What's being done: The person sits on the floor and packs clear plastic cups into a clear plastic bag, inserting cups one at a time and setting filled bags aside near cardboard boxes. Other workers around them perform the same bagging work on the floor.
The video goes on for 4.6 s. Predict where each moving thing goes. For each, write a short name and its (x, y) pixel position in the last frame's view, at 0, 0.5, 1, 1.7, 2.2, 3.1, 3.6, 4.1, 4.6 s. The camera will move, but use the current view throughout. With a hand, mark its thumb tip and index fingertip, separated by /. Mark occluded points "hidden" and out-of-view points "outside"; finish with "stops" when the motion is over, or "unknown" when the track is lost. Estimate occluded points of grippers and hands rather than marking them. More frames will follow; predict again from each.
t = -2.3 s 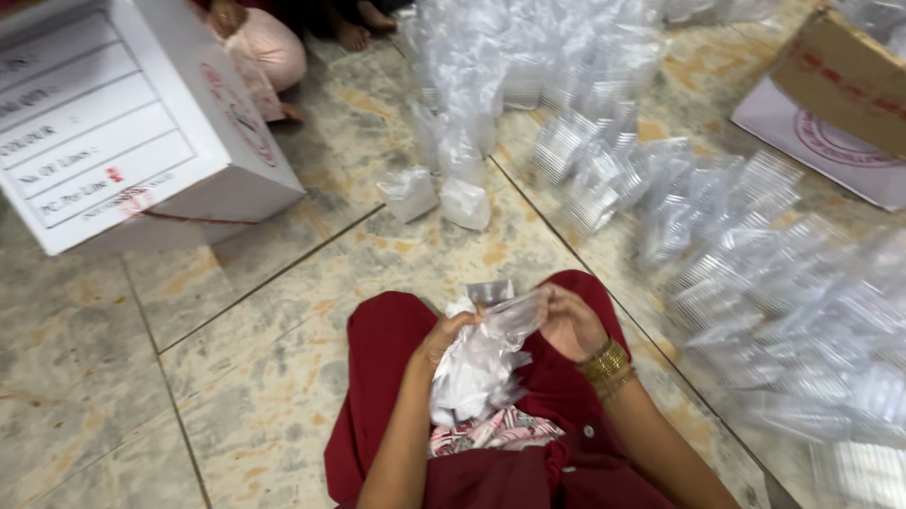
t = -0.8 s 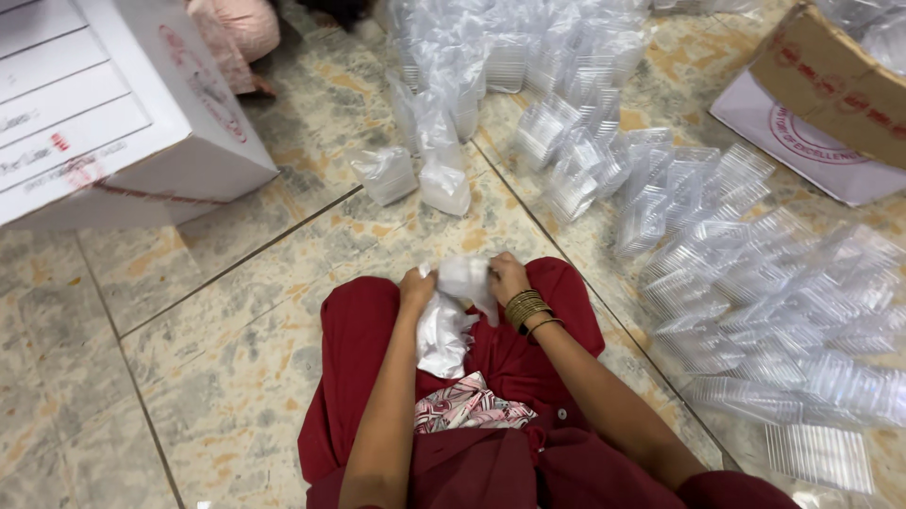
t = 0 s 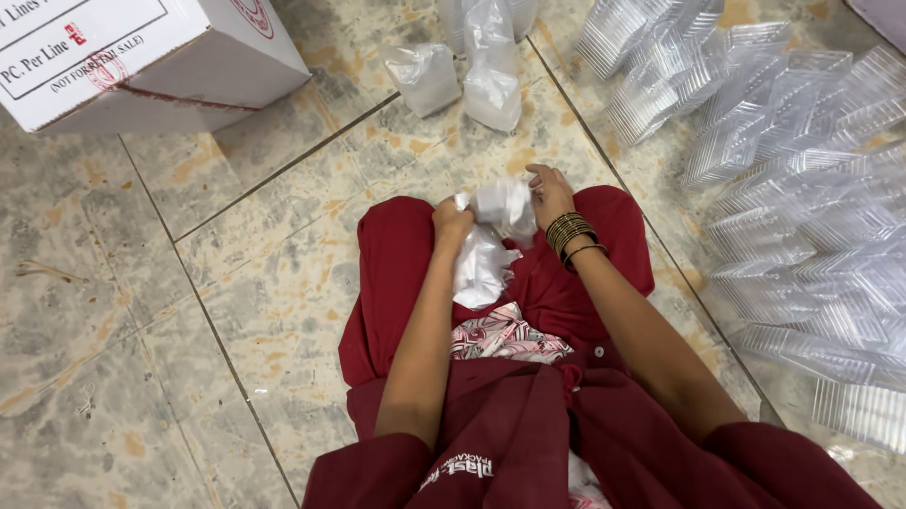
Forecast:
bunch of empty plastic bags: (480, 266) (484, 256) (478, 247) (481, 244) (485, 241) (484, 257) stops
stack of clear plastic cups: (503, 206) (505, 198) (505, 186) (512, 191) (503, 175) (508, 186) (508, 189) (507, 190) (497, 187)
left hand: (470, 204)/(467, 202) (469, 194)/(467, 187) (478, 170)/(474, 169) (484, 165)/(483, 173) (476, 160)/(477, 147) (474, 197)/(469, 192) (474, 203)/(478, 201) (470, 194)/(472, 199) (464, 185)/(464, 187)
right hand: (536, 195)/(528, 166) (531, 183)/(529, 175) (532, 180)/(530, 175) (537, 161)/(537, 151) (507, 185)/(524, 143) (541, 194)/(539, 172) (539, 185)/(534, 168) (533, 190)/(535, 171) (525, 197)/(523, 174)

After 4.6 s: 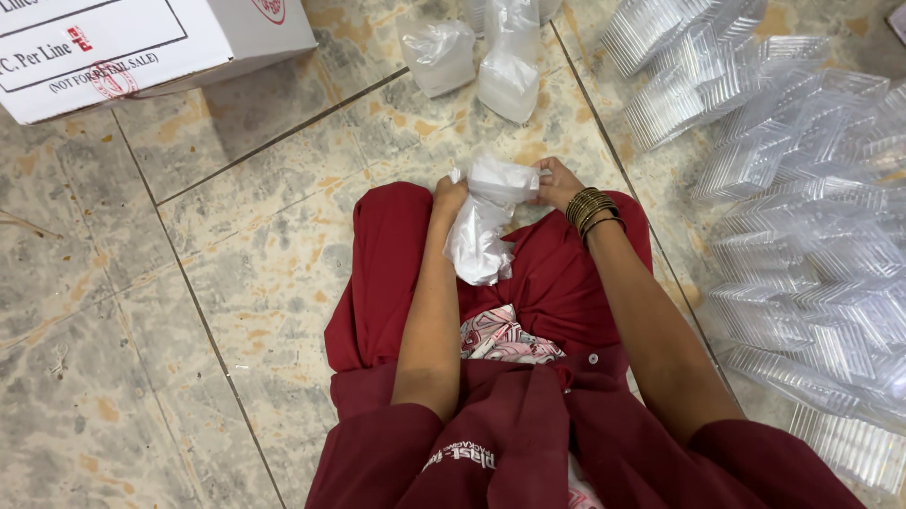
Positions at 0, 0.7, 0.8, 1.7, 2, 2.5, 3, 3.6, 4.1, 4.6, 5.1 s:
bunch of empty plastic bags: (478, 243) (484, 246) (477, 257) (456, 140) (453, 144) (510, 177) (504, 179) (504, 172) (477, 242) (478, 258) (469, 257)
stack of clear plastic cups: (503, 180) (503, 180) (504, 180) (452, 9) outside outside stops
stack of clear plastic cups: (641, 34) (641, 34) (641, 34) (641, 34) (641, 34) (641, 34) (641, 34) (641, 34) (640, 29) (596, 77) (514, 165)
filled bag of plastic cups: (507, 83) (507, 83) (507, 83) (507, 83) (507, 83) (507, 83) outside outside stops
filled bag of plastic cups: (437, 57) (437, 57) (437, 57) outside outside outside hidden hidden hidden hidden hidden
left hand: (468, 172)/(467, 173) (474, 184)/(461, 174) (483, 195)/(468, 193) (445, 67)/(408, 29) (437, 75)/(413, 34) (507, 133)/(512, 106) (501, 139)/(505, 120) (501, 133)/(504, 115) (495, 178)/(501, 176) (480, 193)/(482, 177) (469, 199)/(465, 174)
right hand: (529, 190)/(530, 166) (519, 200)/(530, 170) (516, 207)/(527, 161) (455, 57)/(480, 9) (436, 52)/outside (519, 84)/(605, 22) (450, 21)/outside (633, 48)/outside (618, 57)/outside (583, 114)/(592, 19) (504, 164)/(529, 95)

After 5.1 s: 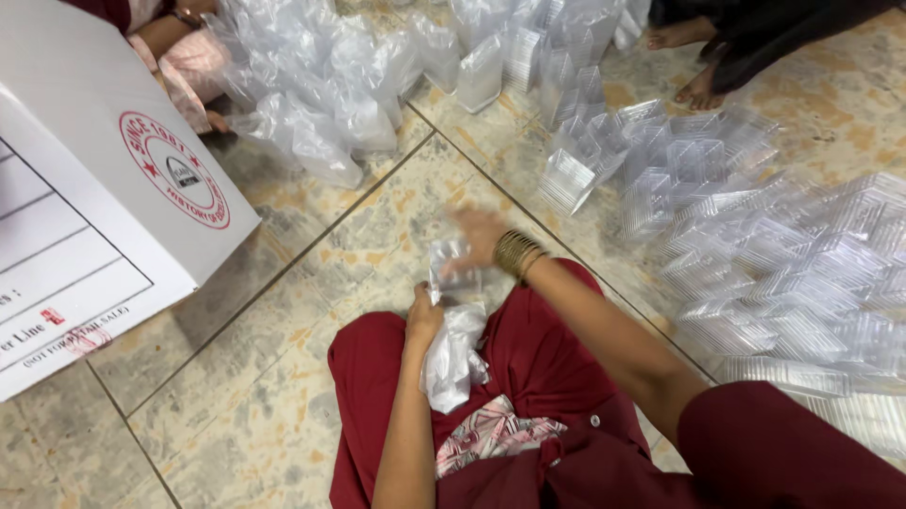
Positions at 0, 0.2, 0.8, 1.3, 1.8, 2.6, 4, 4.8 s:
bunch of empty plastic bags: (453, 356) (456, 351) (462, 337) (465, 333) (482, 369) (473, 389) (448, 361) (453, 366)
stack of clear plastic cups: (456, 269) (450, 243) stops
stack of clear plastic cups: (569, 181) (560, 172) (443, 314) (443, 314) (443, 314) (443, 314) (459, 310) (453, 290)
stack of clear plastic cups: (606, 141) (606, 141) (532, 209) (550, 202) stops
left hand: (434, 303)/(424, 281) (437, 298)/(432, 278) (446, 281)/(439, 260) (444, 304)/(438, 280) (463, 309)/(456, 325) (454, 318)/(454, 319) (432, 290)/(431, 293) (433, 302)/(426, 291)
right hand: (453, 264)/(454, 202) (546, 187)/(575, 151) (544, 224)/(555, 196) (482, 284)/(483, 256) (487, 317)/(479, 293) (484, 312)/(484, 316) (494, 283)/(482, 274) (489, 285)/(486, 269)

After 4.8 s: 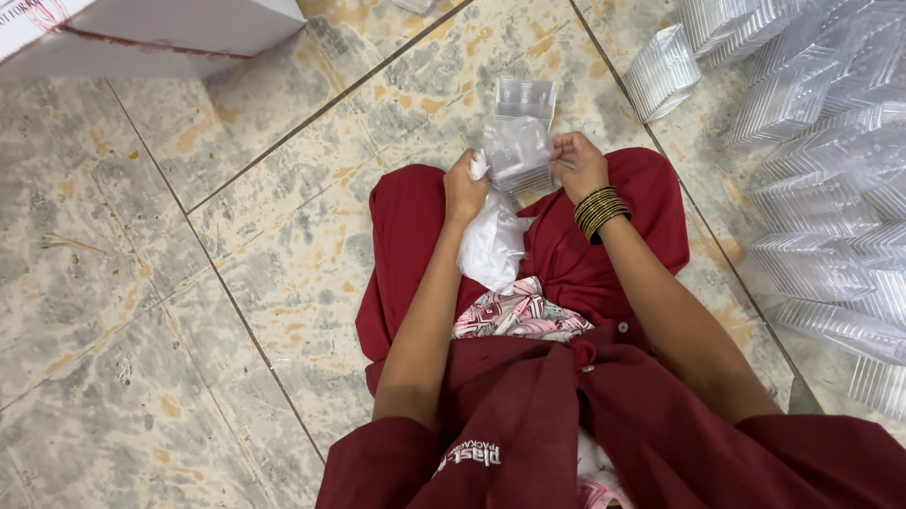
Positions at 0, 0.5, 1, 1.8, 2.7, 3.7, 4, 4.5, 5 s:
bunch of empty plastic bags: (491, 240) (495, 249) (500, 233) (499, 223) (503, 223) (482, 209) (483, 216) (493, 226) (497, 233)
stack of clear plastic cups: (525, 100) (525, 100) (525, 100) (525, 100) (525, 100) (525, 100) (499, 88) (492, 160) (505, 165)
stack of clear plastic cups: (517, 153) (525, 185) (520, 175) (509, 152) (513, 154) outside outside stops
left hand: (485, 170)/(481, 156) (485, 182)/(484, 177) (490, 172)/(489, 165) (486, 164)/(483, 165) (482, 157)/(472, 158) (449, 178)/(442, 151) (454, 179)/(451, 147) (461, 163)/(463, 158) (460, 165)/(459, 171)
right hand: (551, 165)/(553, 146) (554, 174)/(555, 170) (547, 186)/(548, 167) (538, 146)/(534, 149) (519, 177)/(531, 123) (387, 26)/outside (486, 96)/(506, 50) (496, 149)/(503, 123) (498, 186)/(509, 132)

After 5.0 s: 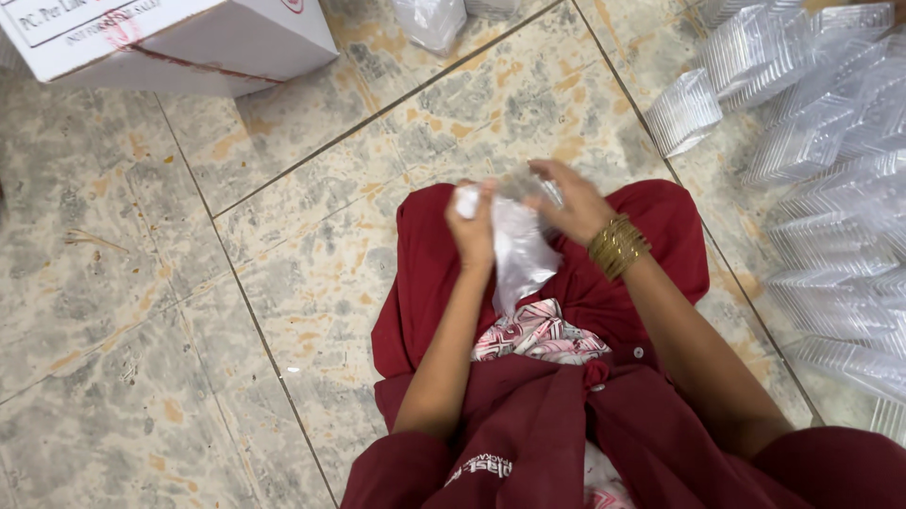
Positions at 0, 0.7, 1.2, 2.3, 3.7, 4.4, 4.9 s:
bunch of empty plastic bags: (520, 254) (517, 257) (520, 256) (538, 271) (533, 283) (513, 292) (543, 259)
stack of clear plastic cups: (535, 188) (549, 191) (539, 193) (557, 181) stops
left hand: (488, 187)/(485, 193) (525, 193)/(528, 181) (473, 174)/(506, 156) (534, 198)/(521, 215) (542, 213)/(539, 207) (516, 219)/(521, 214) (514, 171)/(514, 173)
right hand: (526, 208)/(537, 159) (546, 220)/(562, 166) (541, 173)/(552, 142) (547, 215)/(547, 202) (559, 217)/(562, 209) (598, 209)/(590, 205) (581, 162)/(572, 154)

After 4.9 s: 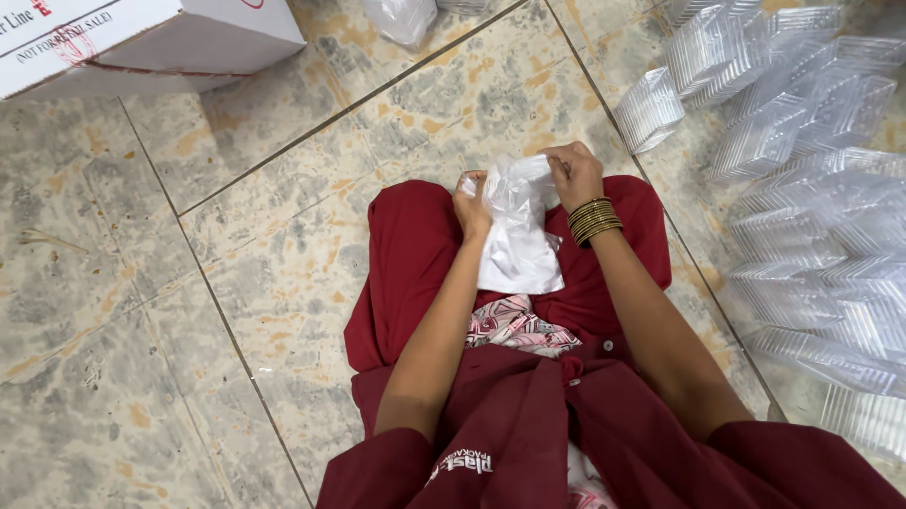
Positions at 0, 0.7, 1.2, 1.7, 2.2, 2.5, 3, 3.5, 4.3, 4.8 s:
bunch of empty plastic bags: (517, 254) (505, 242) (504, 252) (502, 249) (506, 252) (509, 243) (501, 268) (496, 259) (503, 232) (514, 255)
stack of clear plastic cups: (521, 175) (517, 174) (516, 183) (516, 178) (517, 177) (519, 177) (503, 98) outside stops
stack of clear plastic cups: (650, 109) (650, 109) (650, 109) (650, 109) (650, 109) (650, 109) (650, 109) (650, 109) (531, 161) (528, 171)
left hand: (486, 167)/(487, 169) (486, 173)/(484, 171) (484, 196)/(483, 191) (489, 182)/(485, 185) (490, 184)/(477, 179) (477, 171)/(476, 175) (495, 193)/(496, 194) (479, 206)/(485, 192) (486, 185)/(484, 175) (493, 181)/(501, 189)
right hand: (552, 158)/(543, 150) (548, 165)/(540, 158) (543, 175)/(542, 158) (544, 168)/(546, 159) (537, 166)/(544, 156) (545, 191)/(547, 163) (509, 132)/(524, 100) (466, 53)/(485, 20) (546, 176)/(552, 149) (505, 214)/(523, 185)

